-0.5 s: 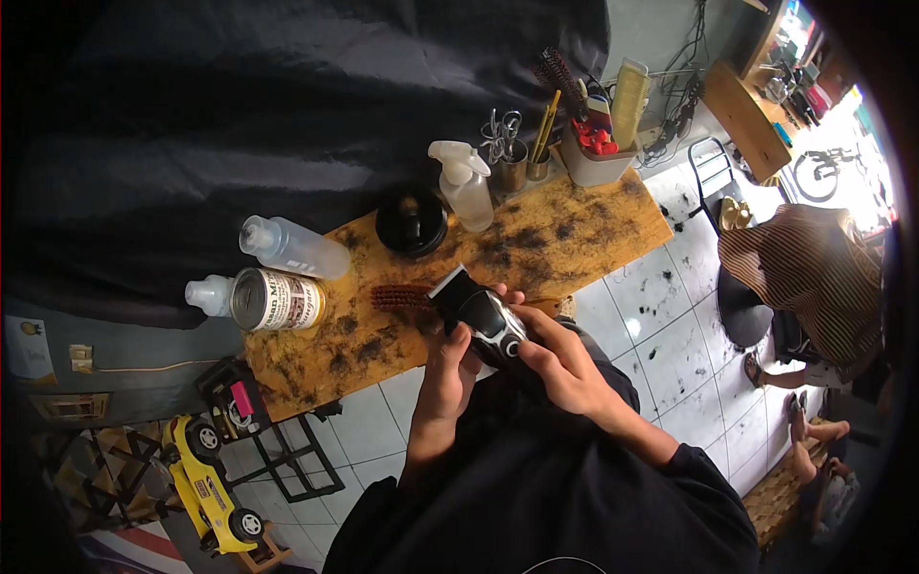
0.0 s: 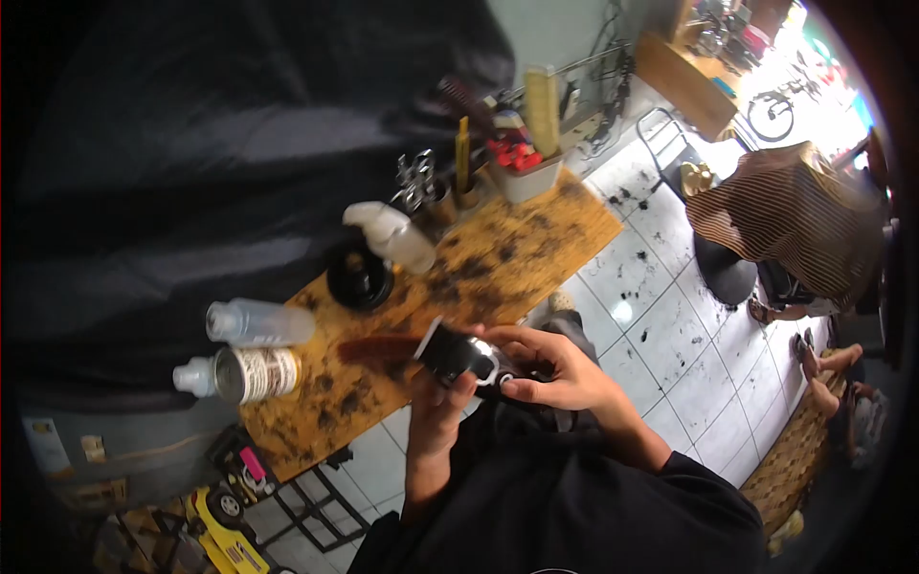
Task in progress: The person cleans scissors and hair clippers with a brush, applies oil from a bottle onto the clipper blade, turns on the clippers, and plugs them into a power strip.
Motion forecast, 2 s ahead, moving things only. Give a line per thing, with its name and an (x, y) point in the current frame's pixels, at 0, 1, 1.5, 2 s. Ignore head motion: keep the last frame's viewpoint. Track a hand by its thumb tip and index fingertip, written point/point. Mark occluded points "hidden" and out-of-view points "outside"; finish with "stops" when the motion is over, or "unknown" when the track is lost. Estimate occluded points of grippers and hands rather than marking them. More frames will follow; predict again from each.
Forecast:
black and silver hair clipper: (470, 359) (617, 100) (593, 96) (582, 105)
left hand: (470, 378)/(464, 330) (643, 132)/(618, 139) (640, 111)/(626, 118) (634, 111)/(608, 124)
right hand: (509, 386)/(490, 335) (616, 108)/(618, 104) (593, 103)/(596, 99) (578, 112)/(583, 99)

